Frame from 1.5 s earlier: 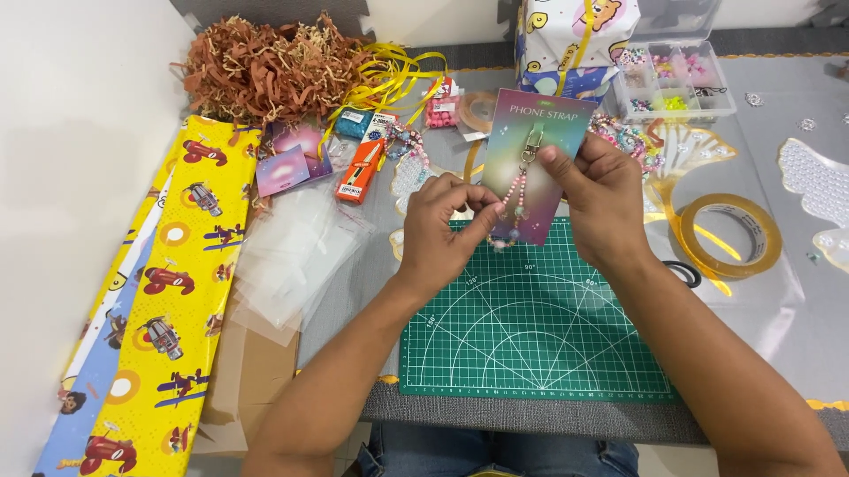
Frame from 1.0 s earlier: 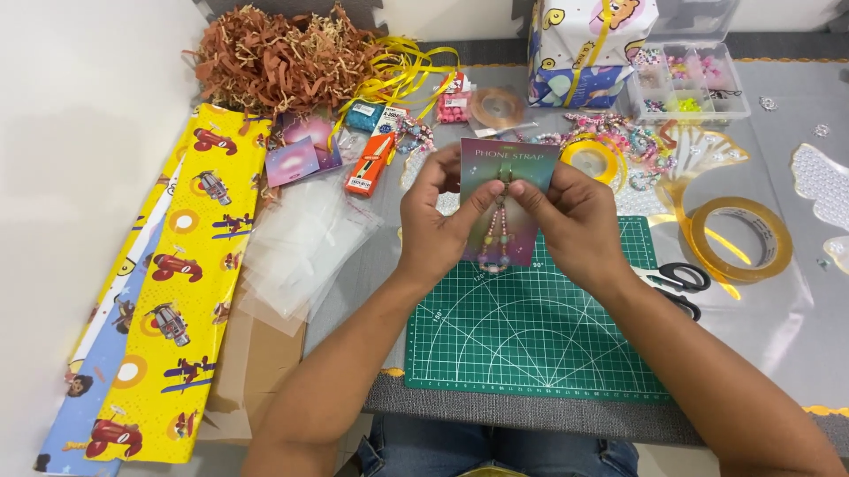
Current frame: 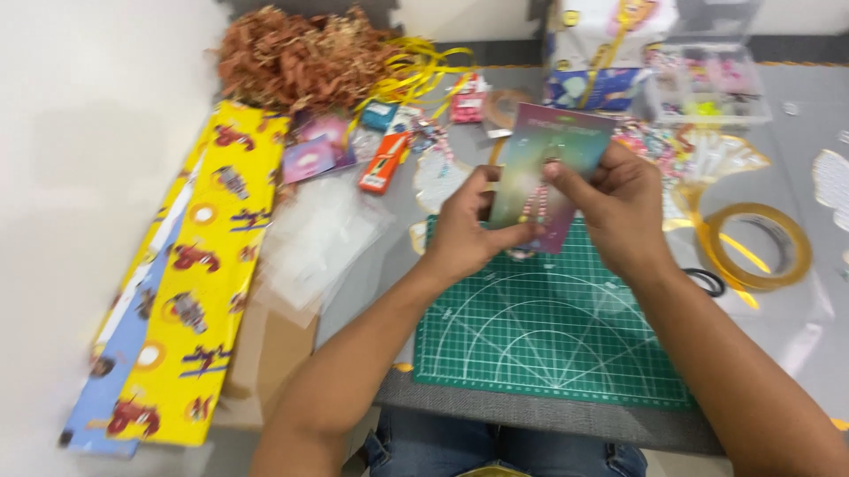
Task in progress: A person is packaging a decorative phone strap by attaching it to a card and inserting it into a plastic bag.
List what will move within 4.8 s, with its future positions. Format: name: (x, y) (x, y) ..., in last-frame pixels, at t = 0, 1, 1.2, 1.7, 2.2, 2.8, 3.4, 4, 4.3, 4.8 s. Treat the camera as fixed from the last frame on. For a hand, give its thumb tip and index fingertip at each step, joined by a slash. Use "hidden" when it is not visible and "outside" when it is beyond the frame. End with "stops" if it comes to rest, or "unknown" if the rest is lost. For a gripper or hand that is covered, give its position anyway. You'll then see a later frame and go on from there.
phone strap card with beaded strap: (547, 179) (498, 219) (493, 219) (488, 225) stops
clear plastic bag: hidden (350, 235) (350, 224) (347, 220) (344, 215) (317, 159) (464, 163) (465, 175) (482, 183) (462, 262)
left hand: (545, 235)/(521, 181) (369, 200)/(351, 178) (336, 184)/(333, 174) (331, 188)/(331, 183) (305, 174)/(312, 164) (274, 125)/(259, 110) (407, 137)/(424, 128) (424, 152)/(372, 118) (336, 130)/(335, 117) (502, 221)/(494, 199)
right hand: (542, 168)/(553, 158) (491, 204)/(526, 160) (487, 221)/(523, 162) (493, 215)/(511, 160) (494, 211)/(507, 177) (493, 200)/(499, 178) (521, 184)/(518, 167) (522, 179)/(520, 167) (527, 179)/(524, 168) (500, 247)/(491, 233)

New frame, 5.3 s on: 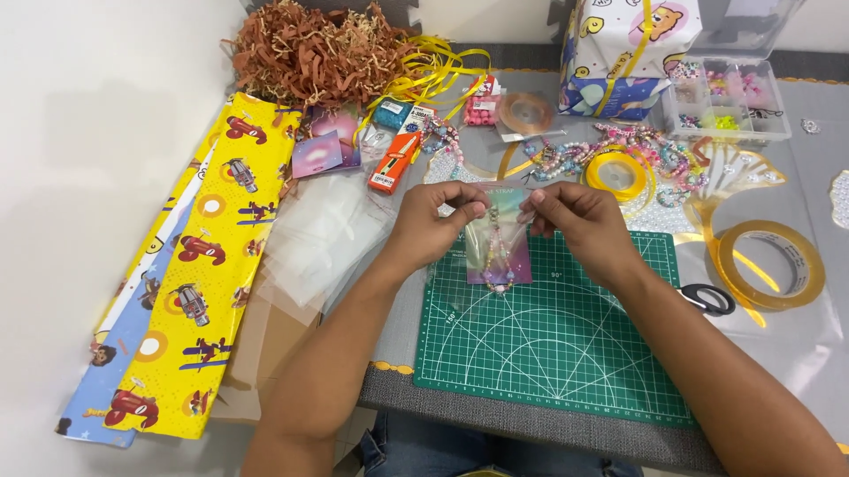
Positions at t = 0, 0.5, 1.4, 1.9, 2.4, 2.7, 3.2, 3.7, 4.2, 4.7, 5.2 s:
phone strap card with beaded strap: (497, 237) (497, 237) (497, 237) (497, 237) (497, 237) (497, 236) (654, 156) (737, 100) (676, 142) (601, 172) (630, 170)
clear plastic bag: (494, 236) (483, 255) (486, 247) (433, 236) (451, 166) (475, 163) (485, 149) (565, 146) (555, 147) (532, 149) (547, 164)
left hand: (482, 206)/(488, 203) (480, 201)/(489, 172) (492, 195)/(470, 157) (431, 168)/(433, 165) (421, 158)/(423, 152) (425, 156)/(428, 148) (444, 145)/(444, 140) (542, 134)/(532, 124) (513, 125)/(522, 129) (521, 128)/(528, 124) (531, 152)/(567, 144)
right hand: (534, 195)/(524, 206) (529, 199)/(521, 210) (523, 203)/(511, 215) (516, 209)/(525, 201) (492, 202)/(510, 193) (486, 221)/(519, 181) (662, 145)/(747, 95) (740, 76)/outside (666, 133)/(715, 85) (601, 156)/(621, 121) (624, 154)/(663, 124)

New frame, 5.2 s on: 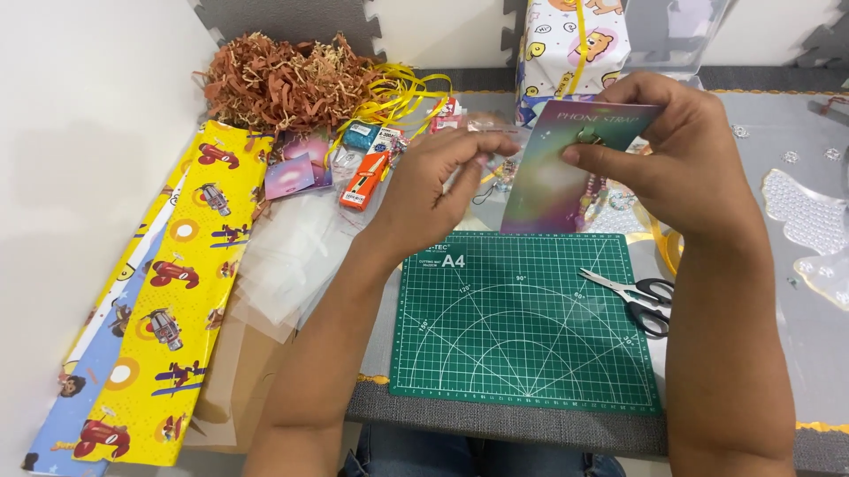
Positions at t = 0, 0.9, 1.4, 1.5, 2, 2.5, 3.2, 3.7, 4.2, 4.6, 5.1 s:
phone strap card with beaded strap: (570, 168) (578, 173) (580, 168) (576, 172) (573, 163) (598, 149) (600, 187) (608, 163) (626, 117) (607, 123) (599, 144)
clear plastic bag: (497, 166) (512, 174) (515, 169) (511, 175) (506, 204) (521, 247) (532, 229) (541, 276) (538, 276) (529, 269) (521, 266)
left hand: (482, 155)/(514, 147) (488, 153)/(518, 132) (515, 182)/(505, 166) (510, 168)/(507, 159) (502, 160)/(488, 169) (493, 167)/(481, 174) (493, 187)/(476, 186) (508, 222)/(508, 213) (543, 239)/(518, 235) (546, 231)/(516, 230) (541, 232)/(524, 221)
right hand: (565, 155)/(594, 127) (588, 165)/(606, 128) (590, 158)/(614, 122) (585, 162)/(609, 126) (571, 156)/(605, 125) (587, 141)/(649, 99) (583, 174)/(615, 146) (592, 148)/(652, 121) (623, 94)/(685, 84) (605, 101)/(664, 88) (593, 118)/(642, 98)

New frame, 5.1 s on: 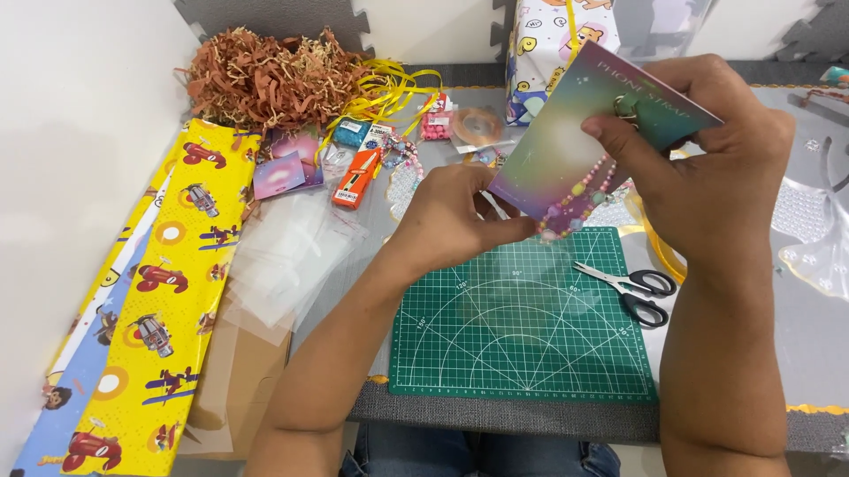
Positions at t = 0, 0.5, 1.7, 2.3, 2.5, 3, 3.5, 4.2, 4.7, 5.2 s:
phone strap card with beaded strap: (594, 139) (605, 129) (614, 115) (610, 117) (610, 118) (585, 130) (582, 134) (594, 140) (564, 164) (549, 182)
clear plastic bag: (517, 262) (514, 252) (510, 234) (504, 231) (505, 232) (506, 241) (514, 229) (567, 212) (551, 209) (540, 217)
left hand: (537, 228)/(519, 217) (522, 213)/(499, 213) (516, 210)/(489, 177) (513, 206)/(485, 157) (515, 203)/(490, 141) (525, 199)/(511, 144) (521, 197)/(513, 144) (510, 174)/(531, 154) (507, 172)/(528, 167) (500, 162)/(518, 168)
right hand: (587, 113)/(636, 93) (596, 100)/(644, 86) (609, 90)/(660, 72) (607, 90)/(655, 73) (602, 89)/(654, 72) (574, 109)/(618, 84) (598, 87)/(665, 46) (616, 84)/(654, 58) (571, 123)/(598, 86) (553, 147)/(574, 111)

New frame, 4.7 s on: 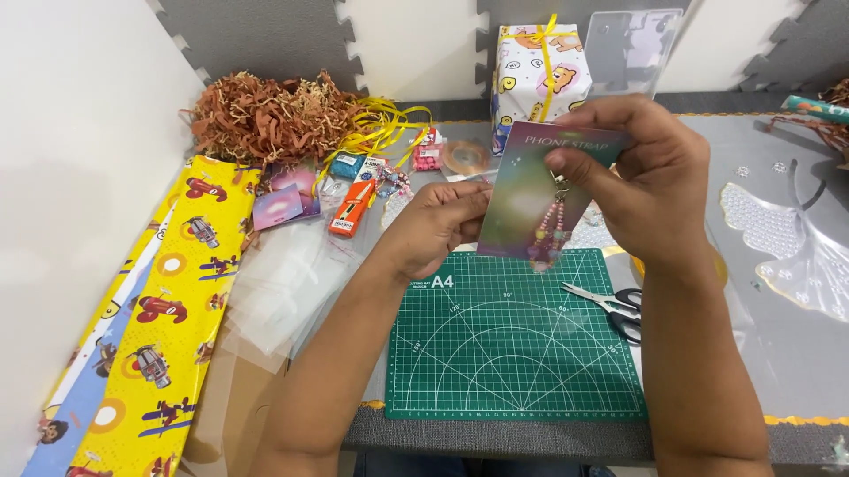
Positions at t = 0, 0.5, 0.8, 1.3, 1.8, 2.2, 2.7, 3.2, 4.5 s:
phone strap card with beaded strap: (545, 191) (533, 207) (524, 203) (490, 212) (490, 218) (487, 218) (498, 208) (513, 199) (503, 204)
clear plastic bag: (537, 232) (527, 240) (519, 229) (489, 222) (489, 224) (485, 226) (496, 216) (510, 206) (503, 200)
left hand: (494, 199)/(513, 193) (487, 190)/(504, 195) (477, 176)/(489, 181) (469, 164)/(480, 174) (464, 163)/(473, 169) (459, 157)/(477, 150) (463, 157)/(484, 149) (519, 205)/(501, 173) (512, 221)/(468, 125)
right hand: (548, 154)/(570, 122) (533, 176)/(549, 144) (528, 168)/(552, 144) (521, 167)/(515, 162) (512, 163)/(513, 168) (517, 177)/(529, 145) (527, 162)/(540, 145) (541, 153)/(549, 137) (525, 174)/(536, 147)

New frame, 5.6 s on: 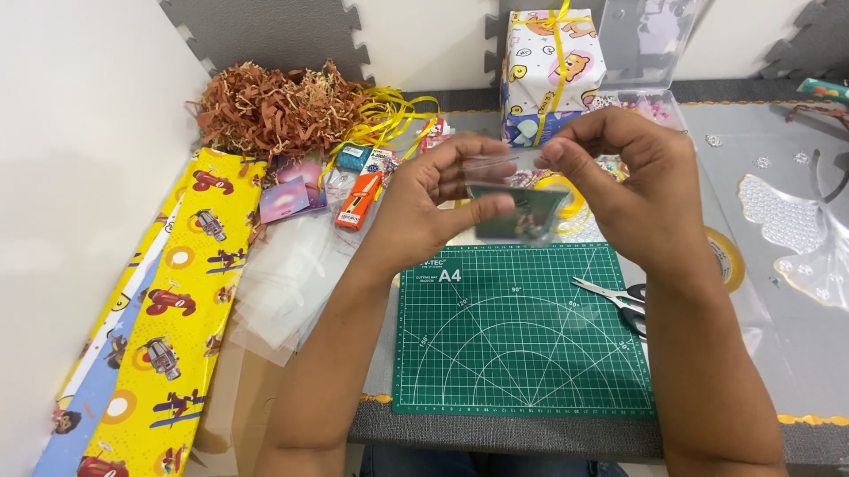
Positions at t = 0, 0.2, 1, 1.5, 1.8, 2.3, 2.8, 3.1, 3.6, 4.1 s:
phone strap card with beaded strap: (516, 212) (517, 209) (445, 190) (436, 200) (446, 211) (467, 239) (456, 207) (443, 209) (451, 237) (470, 268)
clear plastic bag: (515, 200) (517, 199) (445, 187) (436, 196) (446, 211) (467, 239) (453, 204) (443, 199) (452, 228) (472, 259)
left hand: (510, 211)/(505, 151) (505, 182)/(507, 174) (415, 126)/(411, 101) (406, 132)/(401, 103) (394, 167)/(406, 159) (412, 250)/(420, 238) (406, 171)/(416, 168) (418, 144)/(428, 146) (453, 157)/(464, 162) (490, 198)/(501, 179)
right hand: (548, 144)/(553, 150) (534, 150)/(542, 157) (485, 236)/(466, 223) (490, 271)/(488, 271) (514, 238)/(506, 229) (523, 222)/(524, 214) (516, 230)/(517, 230) (489, 269)/(483, 236) (485, 251)/(473, 265) (511, 230)/(496, 238)

